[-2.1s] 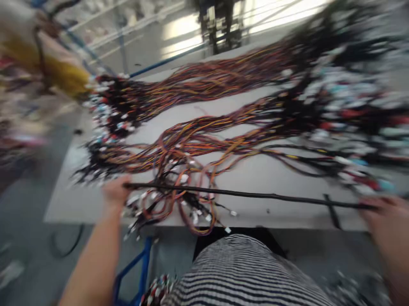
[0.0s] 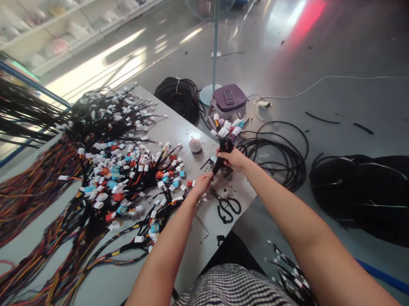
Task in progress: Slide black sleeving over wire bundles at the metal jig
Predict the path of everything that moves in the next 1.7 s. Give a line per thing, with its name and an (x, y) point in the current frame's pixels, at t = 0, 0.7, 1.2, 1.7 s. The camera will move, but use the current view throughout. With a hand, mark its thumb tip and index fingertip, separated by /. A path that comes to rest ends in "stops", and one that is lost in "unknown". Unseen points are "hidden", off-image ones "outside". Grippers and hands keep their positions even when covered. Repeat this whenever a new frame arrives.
wire harness with connectors: (218, 164) (214, 168) (205, 177) (207, 174)
black scissors: (227, 206) (225, 206) (232, 205) (229, 197)
left hand: (213, 170)/(211, 182) (209, 171)/(210, 182) (202, 173)/(207, 184) (205, 175)/(209, 184)
right hand: (218, 155)/(217, 153) (227, 212)/(230, 204) (226, 199)/(227, 214) (216, 199)/(228, 205)

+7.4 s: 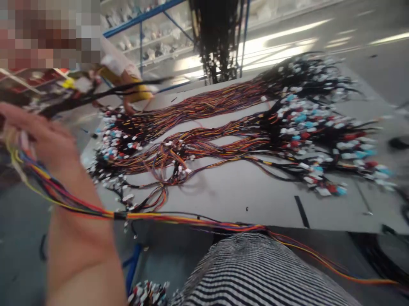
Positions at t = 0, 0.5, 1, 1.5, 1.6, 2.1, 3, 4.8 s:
wire harness with connectors: hidden (302, 210) outside (402, 159) (405, 160) (407, 157) outside (388, 171)
L-shaped metal pin: (364, 200) (364, 200) (364, 200) (364, 200) (364, 199) (365, 190) outside outside

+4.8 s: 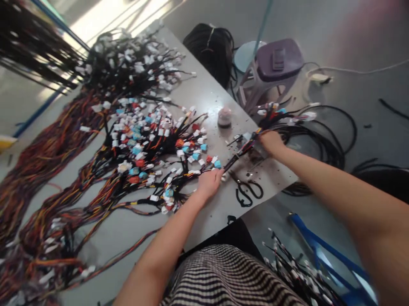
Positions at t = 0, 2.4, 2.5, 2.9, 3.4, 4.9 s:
black corrugated sleeving: (310, 149) (120, 291) (141, 262) (167, 226) (332, 159) (332, 159)
wire harness with connectors: (230, 164) (150, 263) (151, 257) (152, 242) (189, 200) (239, 146)
L-shaped metal pin: (235, 153) hidden hidden hidden hidden (228, 192)
left hand: (223, 170)/(219, 180) outside unknown

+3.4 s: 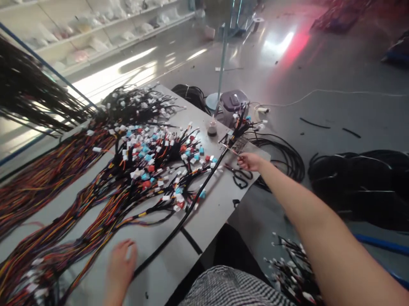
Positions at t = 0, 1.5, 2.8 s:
wire harness with connectors: (198, 197) (227, 147) (216, 157)
black scissors: (242, 177) (242, 177) (245, 164)
left hand: (137, 248)/(138, 246) (226, 139)/(228, 152) (220, 143)/(225, 154)

